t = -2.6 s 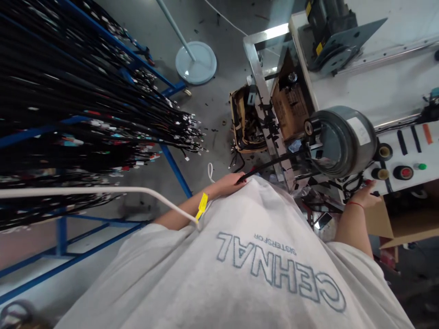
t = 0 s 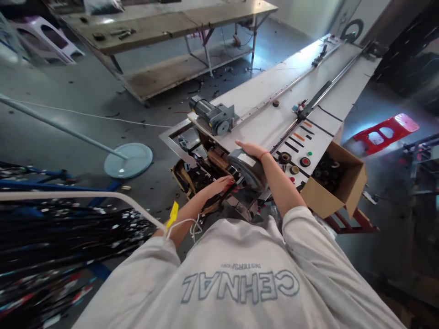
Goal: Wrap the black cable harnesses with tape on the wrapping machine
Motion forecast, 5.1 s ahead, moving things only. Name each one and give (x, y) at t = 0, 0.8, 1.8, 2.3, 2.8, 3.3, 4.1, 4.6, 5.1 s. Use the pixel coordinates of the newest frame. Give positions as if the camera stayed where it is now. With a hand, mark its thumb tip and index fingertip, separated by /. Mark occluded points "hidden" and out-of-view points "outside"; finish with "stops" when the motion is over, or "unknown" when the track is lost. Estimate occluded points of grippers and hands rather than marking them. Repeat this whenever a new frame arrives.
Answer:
black cable harness: (233, 178) (260, 152) (268, 159) (269, 161) (230, 196) (230, 190) (229, 182) (233, 175) (234, 175)
black scissors: hidden (244, 195) (281, 180) stops
left hand: (235, 178)/(235, 183) (234, 170)/(229, 166) (248, 178)/(248, 185) (247, 187)/(247, 186) (231, 214)/(220, 220) unknown

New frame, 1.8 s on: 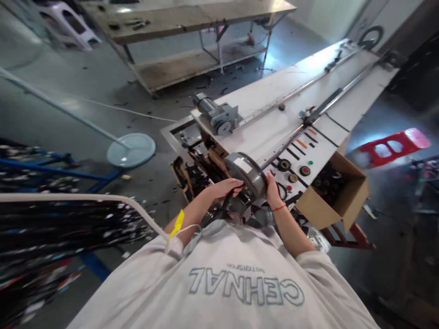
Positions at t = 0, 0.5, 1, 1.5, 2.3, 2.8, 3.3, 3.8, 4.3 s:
black cable harness: (266, 165) (268, 167) (224, 199) (224, 193) (224, 184) (229, 178) (230, 178) (231, 189) (221, 200)
left hand: (244, 183)/(243, 190) (242, 192)/(242, 191) (222, 219)/(211, 224) unknown

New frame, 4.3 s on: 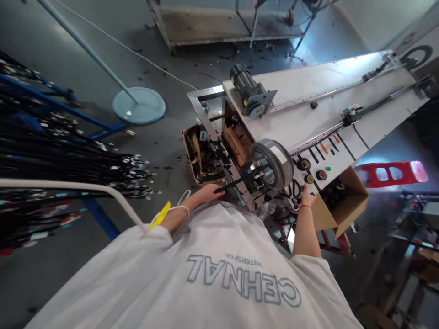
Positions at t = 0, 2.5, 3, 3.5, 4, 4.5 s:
black cable harness: (235, 183) (246, 176) (246, 177) (233, 180) (238, 179) (250, 176)
left hand: (224, 192)/(221, 194) (239, 181)/(235, 186) (246, 182)/(242, 183) (217, 189)/(214, 191) (231, 183)/(229, 184) (248, 178)/(245, 179)

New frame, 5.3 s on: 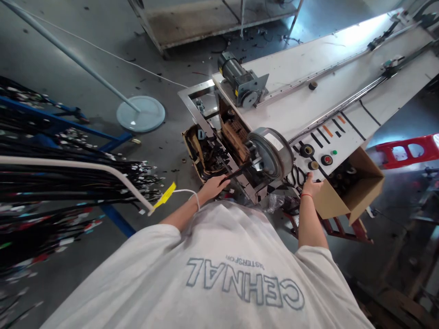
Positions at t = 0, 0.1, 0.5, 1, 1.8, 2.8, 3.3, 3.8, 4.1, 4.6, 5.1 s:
black cable harness: (238, 172) (240, 171) (245, 169) (240, 171) (247, 168) (244, 173) (249, 168) (260, 163) (286, 137) (294, 135) (294, 135)
black scissors: (298, 175) (298, 175) (298, 175) (298, 175) (298, 175) (298, 175) (298, 175) (294, 174) (292, 174) (296, 188) (282, 193)
left hand: (230, 181)/(229, 184) (231, 180)/(230, 184) (243, 172)/(241, 174) (239, 170)/(240, 179) (241, 172)/(240, 181) (239, 178)/(236, 186) (247, 168)/(242, 178) (262, 163)/(255, 162) (251, 152)/(246, 153) (246, 151)/(242, 159) (249, 148)/(242, 155)
right hand: (311, 173)/(321, 181) (311, 173)/(321, 181) (311, 173)/(321, 181) (312, 173)/(321, 180) (311, 173)/(320, 180) (311, 173)/(321, 181) (315, 161)/(329, 163) (283, 129)/(274, 136) (295, 187)/(295, 184) (284, 193)/(283, 193) (281, 185)/(272, 197)

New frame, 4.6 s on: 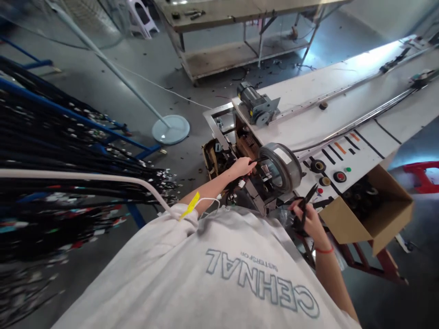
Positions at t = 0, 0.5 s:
black scissors: (305, 202) (291, 206)
right hand: (292, 206)/(291, 206) (289, 197)/(279, 209)

